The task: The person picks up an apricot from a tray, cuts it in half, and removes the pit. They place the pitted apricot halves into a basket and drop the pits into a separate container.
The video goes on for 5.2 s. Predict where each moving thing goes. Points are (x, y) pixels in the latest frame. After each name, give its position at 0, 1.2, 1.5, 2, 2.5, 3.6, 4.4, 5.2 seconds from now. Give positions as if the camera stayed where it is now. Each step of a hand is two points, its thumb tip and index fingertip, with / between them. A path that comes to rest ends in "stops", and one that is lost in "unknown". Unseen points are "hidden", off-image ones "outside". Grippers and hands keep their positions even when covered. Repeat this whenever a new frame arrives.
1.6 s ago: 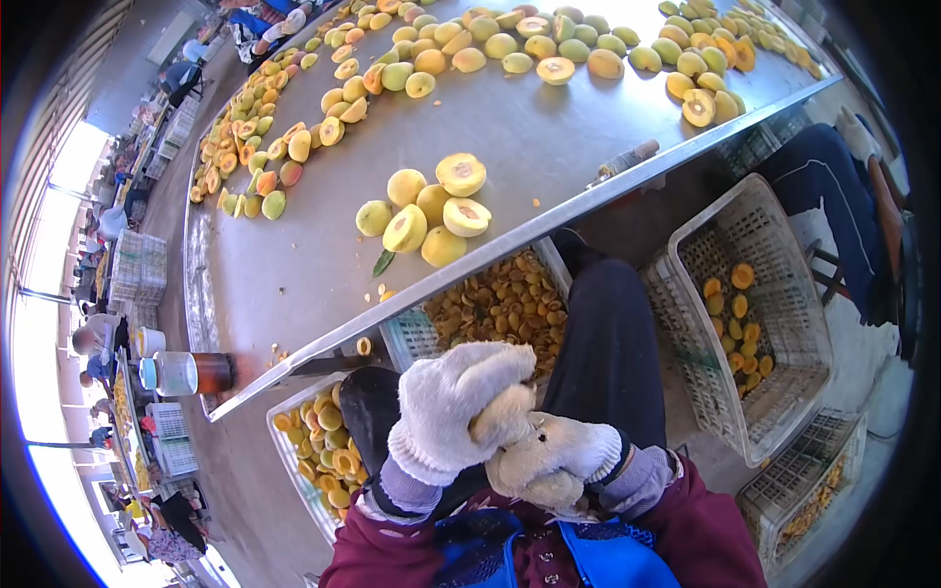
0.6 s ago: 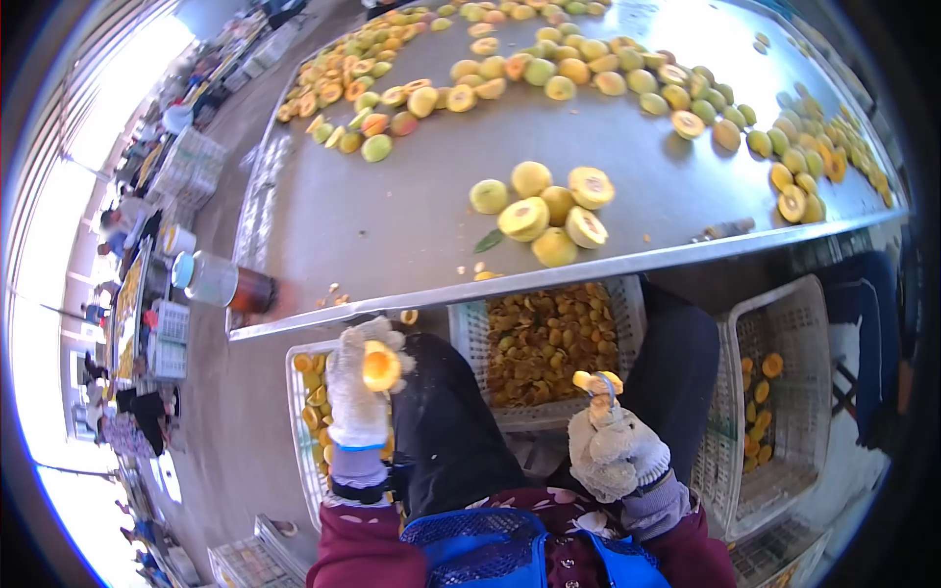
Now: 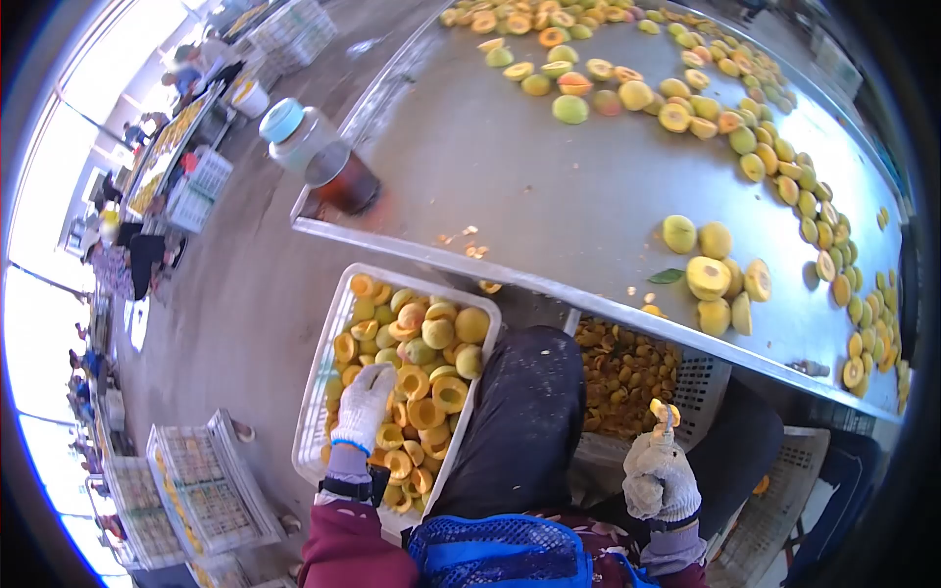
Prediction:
pitting knife with pale wrapped handle: (665, 431) (664, 467) (701, 461) (724, 466) (695, 469) (703, 508) (710, 507) (728, 479)
yellow apricot half: (713, 316) (713, 316) (718, 314) (726, 350) (672, 420) (653, 472) (680, 476) (534, 367)
left hand: (388, 375)/(385, 370) (681, 469)/(702, 449) (769, 345)/(777, 300) (784, 390)/(778, 339) (743, 462)/(739, 418) (750, 480)/(758, 465) (756, 477)/(749, 468) (615, 366)/(605, 353)
right hand: (642, 462)/(641, 470) (638, 488)/(636, 474) (687, 478)/(681, 467) (710, 480)/(702, 467) (678, 491)/(684, 467) (685, 537)/(673, 543) (694, 550)/(682, 543) (714, 513)/(697, 517)

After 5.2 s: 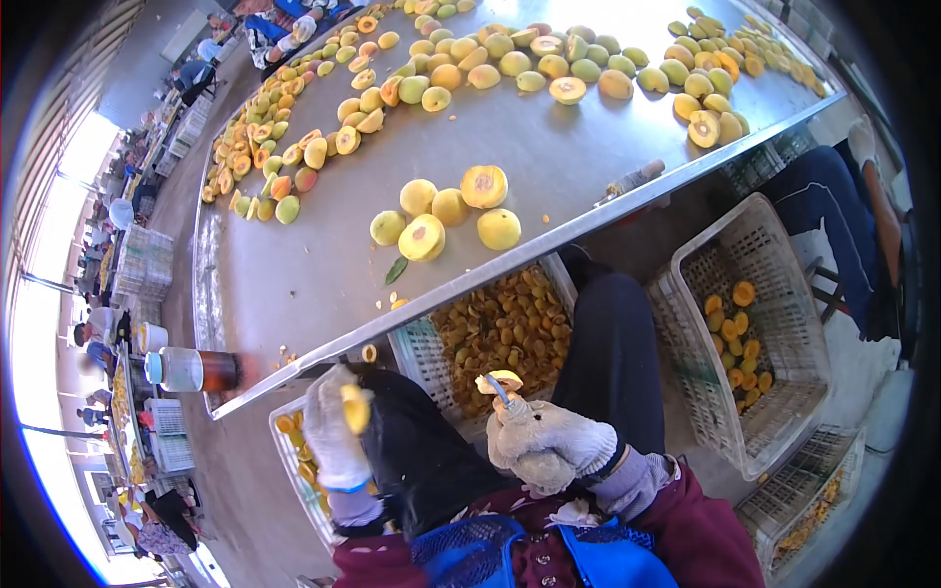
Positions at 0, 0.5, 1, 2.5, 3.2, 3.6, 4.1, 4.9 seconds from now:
pitting knife with pale wrapped handle: (509, 403) (512, 394) (509, 396) (517, 422) (534, 392) (497, 413) (520, 413) (500, 434)
large yellow apricot half: (484, 187) (491, 188) (452, 217) (488, 429) (476, 415) (468, 400) (484, 398) (483, 414)
left hand: (336, 386)/(348, 376) (484, 196)/(495, 152) (465, 218)/(447, 194) (509, 422)/(490, 365) (493, 422)/(487, 370) (433, 394)/(457, 350) (487, 407)/(482, 349) (452, 401)/(488, 362)
right hand: (502, 448)/(507, 455) (500, 433)/(510, 446) (495, 428)/(497, 423) (495, 462)/(504, 468) (507, 421)/(504, 410) (481, 442)/(489, 429) (500, 455)/(508, 459) (484, 457)/(492, 442)

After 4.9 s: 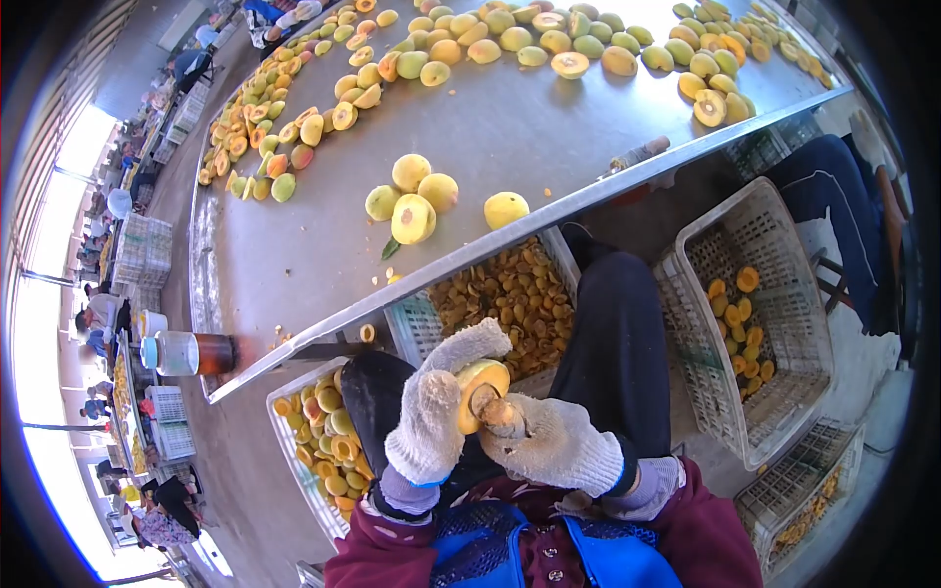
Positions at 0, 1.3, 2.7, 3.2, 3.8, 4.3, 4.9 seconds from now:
pitting knife with pale wrapped handle: (498, 415) (537, 391) (513, 374) (506, 370) (491, 313) (308, 231) (334, 236)
loop pitting tool with brown handle: (640, 154) (640, 154) (640, 154) (640, 154) (640, 154) (618, 161) (596, 135)
large yellow apricot half: (481, 394) hidden (490, 348) (478, 353) (460, 437) (320, 291) (332, 289)
left hand: (447, 378)/(486, 337) (536, 353)/(525, 317) (497, 321)/(506, 305) (489, 323)/(497, 310) (472, 443)/(499, 416) (323, 256)/(333, 261) (322, 258)/(329, 256)
right hand: (481, 439)/(490, 424) (513, 436)/(520, 442) (491, 402)/(488, 411) (487, 396)/(498, 379) (443, 350)/(455, 323) (607, 157)/(617, 151) (594, 141)/(597, 132)

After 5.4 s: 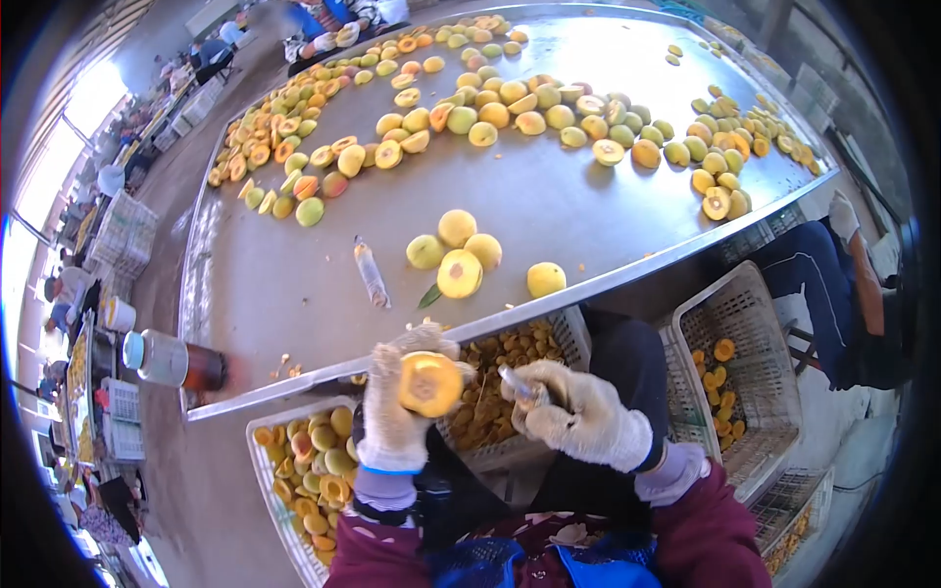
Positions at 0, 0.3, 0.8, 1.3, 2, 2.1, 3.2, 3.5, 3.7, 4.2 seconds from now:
loop pitting tool with brown handle: (523, 390) (510, 445) (528, 466) (535, 473) (545, 482) (547, 482) (574, 477) (559, 469) (556, 469) (520, 459)
large yellow apricot half: (429, 384) (474, 427) (507, 449) (513, 452) (521, 455) (540, 466) (598, 451) (565, 443) (494, 435) (333, 491)
left hand: (374, 346)/(430, 334) (430, 403)/(468, 376) (491, 440)/(499, 406) (568, 440)/(569, 414) (545, 447)/(541, 419) (556, 446)/(560, 422) (601, 445)/(609, 428) (538, 391)/(563, 392) (461, 397)/(492, 384) (356, 513)/(346, 509)
right hand: (525, 414)/(514, 386) (507, 462)/(514, 429) (505, 483)/(523, 454) (537, 504)/(539, 511) (525, 504)/(530, 511) (532, 506)/(535, 514) (574, 502)/(557, 519) (551, 496)/(535, 504) (557, 513)/(530, 502) (513, 495)/(512, 491)

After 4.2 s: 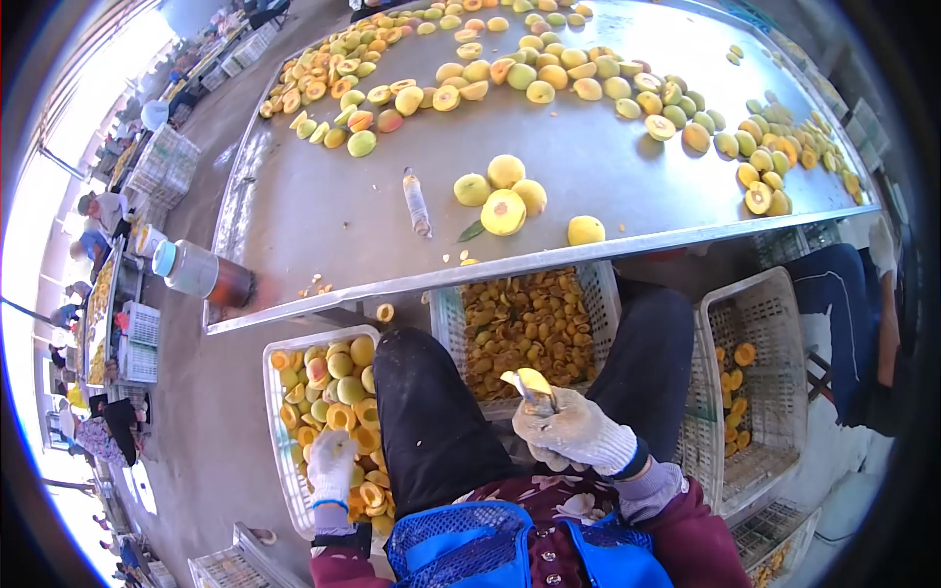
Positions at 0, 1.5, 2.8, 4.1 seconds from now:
pitting knife with pale wrapped handle: (416, 204) (490, 182) (582, 390) (586, 417)
loop pitting tool with brown handle: (537, 400) (658, 213) stops
yellow apricot half: (585, 231) (585, 231) (538, 335) hidden
left hand: (358, 443)/(349, 439) (485, 247)/(485, 227) (503, 290)/(549, 288) (606, 367)/(608, 363)
right hand: (523, 435)/(523, 432) (607, 247)/(611, 227) (558, 410)/(566, 376) (584, 422)/(569, 465)

